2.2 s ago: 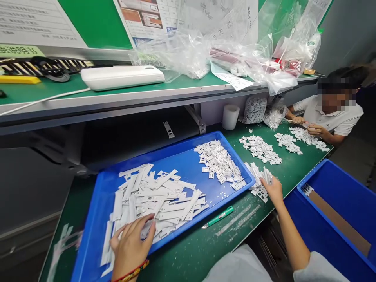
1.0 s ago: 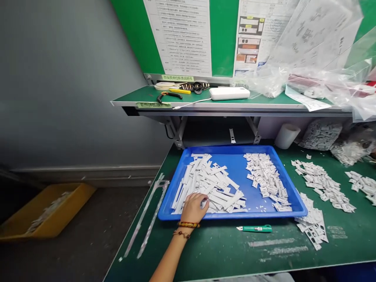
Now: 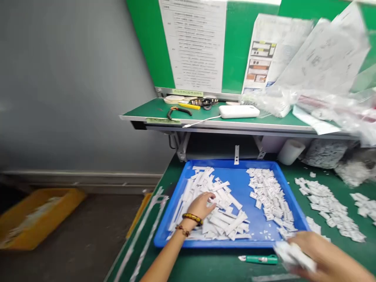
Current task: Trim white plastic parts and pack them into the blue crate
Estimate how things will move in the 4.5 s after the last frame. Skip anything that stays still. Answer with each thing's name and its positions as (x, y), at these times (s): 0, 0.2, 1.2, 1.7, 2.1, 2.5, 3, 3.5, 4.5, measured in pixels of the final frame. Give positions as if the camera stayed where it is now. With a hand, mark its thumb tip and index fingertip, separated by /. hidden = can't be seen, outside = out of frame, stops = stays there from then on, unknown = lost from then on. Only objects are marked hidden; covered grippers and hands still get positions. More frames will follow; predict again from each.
bunch of white plastic strips: (293, 256) (281, 203) (280, 212) (275, 215) (279, 218) (358, 239) (339, 226) (327, 217) (267, 218)
white plastic strip with holes: (237, 154) (237, 154) (241, 176) (253, 221) (260, 231) (317, 228) hidden hidden hidden
left hand: (215, 203)/(217, 199) (228, 177)/(226, 176) (242, 181)/(239, 177) (250, 232)/(248, 222) (255, 247)/(255, 233) (251, 240)/(251, 233) (219, 222)/(219, 225) (247, 221)/(246, 219) unknown
right hand: (281, 255)/(284, 247) (270, 203)/(272, 217) (267, 206)/(266, 209) (260, 214)/(262, 202) (259, 218)/(261, 210) (331, 227)/(333, 224) (321, 220)/(327, 226) (318, 220)/(325, 225) (253, 221)/(256, 218)

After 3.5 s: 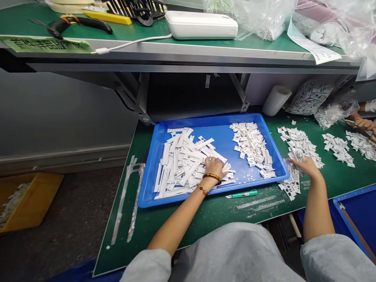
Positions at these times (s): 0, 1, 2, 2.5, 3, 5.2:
bunch of white plastic strips: (295, 157) (245, 168) (241, 217) (256, 192) (252, 200) (230, 169)
white plastic strip: hidden hidden (203, 145) (224, 171) hidden hidden
right hand: (289, 160)/(293, 162) (231, 174)/(234, 170) (233, 212)/(233, 212) (239, 188)/(246, 187) (235, 204)/(237, 199) (219, 178)/(228, 169)

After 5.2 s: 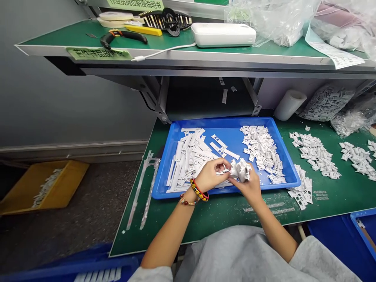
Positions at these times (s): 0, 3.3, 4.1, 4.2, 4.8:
bunch of white plastic strips: (240, 169) (225, 219) (226, 231) (226, 219) (215, 213)
green craft knife: (253, 198) (253, 198) (253, 198) (253, 198) (247, 208)
left hand: (228, 174)/(228, 171) (239, 220)/(239, 211) (235, 224)/(235, 220) (231, 221)/(231, 216) (222, 213)/(220, 208)
right hand: (228, 177)/(237, 169) (221, 239)/(214, 230) (230, 245)/(221, 228) (240, 224)/(233, 212) (250, 213)/(245, 207)

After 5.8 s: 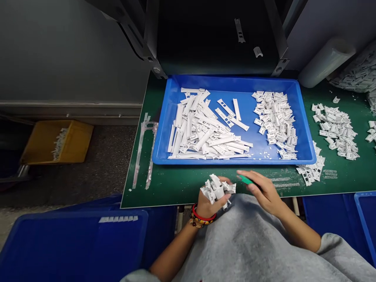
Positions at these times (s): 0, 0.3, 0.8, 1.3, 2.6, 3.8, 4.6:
bunch of white plastic strips: (216, 190) (212, 194) (211, 194) (212, 199) (214, 196) (217, 204) (207, 187)
green craft knife: (246, 180) (245, 196) (246, 193) (242, 193) (240, 191) (241, 189) (244, 175)
left hand: (228, 193)/(229, 189) (225, 191)/(227, 191) (222, 191)/(221, 190) (223, 193)/(222, 198) (224, 190)/(225, 189) (225, 198)/(225, 199) (215, 184)/(215, 180)
right hand: (247, 188)/(236, 177) (257, 201)/(241, 191) (256, 199)/(243, 187) (252, 198)/(241, 187) (235, 191)/(237, 197) (242, 191)/(232, 180) (240, 176)/(239, 173)

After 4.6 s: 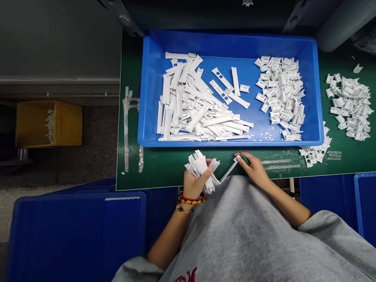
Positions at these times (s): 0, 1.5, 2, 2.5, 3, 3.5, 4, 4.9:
bunch of white plastic strips: (202, 170) (214, 183) (208, 176) (207, 177) (205, 177) (213, 181) (216, 179) (216, 176)
green craft knife: (242, 157) (242, 171) (242, 181) (242, 183) (246, 177) (246, 179) (251, 173) (244, 181)
left hand: (211, 167)/(210, 163) (228, 184)/(222, 184) (223, 177)/(218, 179) (222, 178)/(220, 180) (221, 179)/(218, 179) (227, 188)/(225, 185) (230, 185)/(226, 186) (232, 183)/(227, 183)
right hand: (238, 159)/(236, 156) (245, 178)/(239, 178) (238, 184)/(239, 188) (235, 184)/(243, 192) (234, 181)/(232, 175) (239, 183)/(231, 180) (243, 184)/(234, 183) (238, 183)/(242, 188)

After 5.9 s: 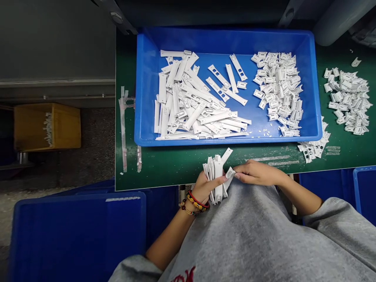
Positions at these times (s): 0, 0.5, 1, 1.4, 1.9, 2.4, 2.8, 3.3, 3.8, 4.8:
bunch of white plastic strips: (216, 176) (204, 165) (210, 169) (214, 170) (209, 178) (209, 180) (209, 177) (212, 177) (213, 176) (209, 167)
green craft knife: (244, 161) (245, 154) (243, 157) (242, 167) (246, 173) (244, 173) (244, 166) (241, 174) (247, 164) (243, 162)
left hand: (229, 177)/(223, 176) (216, 163)/(215, 163) (221, 171)/(218, 171) (225, 177)/(223, 166) (224, 183)/(221, 173) (223, 184)/(221, 174) (223, 181)/(220, 172) (223, 180)/(220, 172) (224, 180)/(221, 172) (220, 175)/(217, 163)
right hand: (232, 179)/(243, 184) (235, 161)/(235, 156) (240, 160)/(240, 159) (242, 165)/(230, 160) (245, 176)/(235, 175) (242, 177)/(234, 176) (245, 170)/(234, 166) (231, 176)/(238, 181) (239, 170)/(229, 165) (241, 164)/(230, 158)

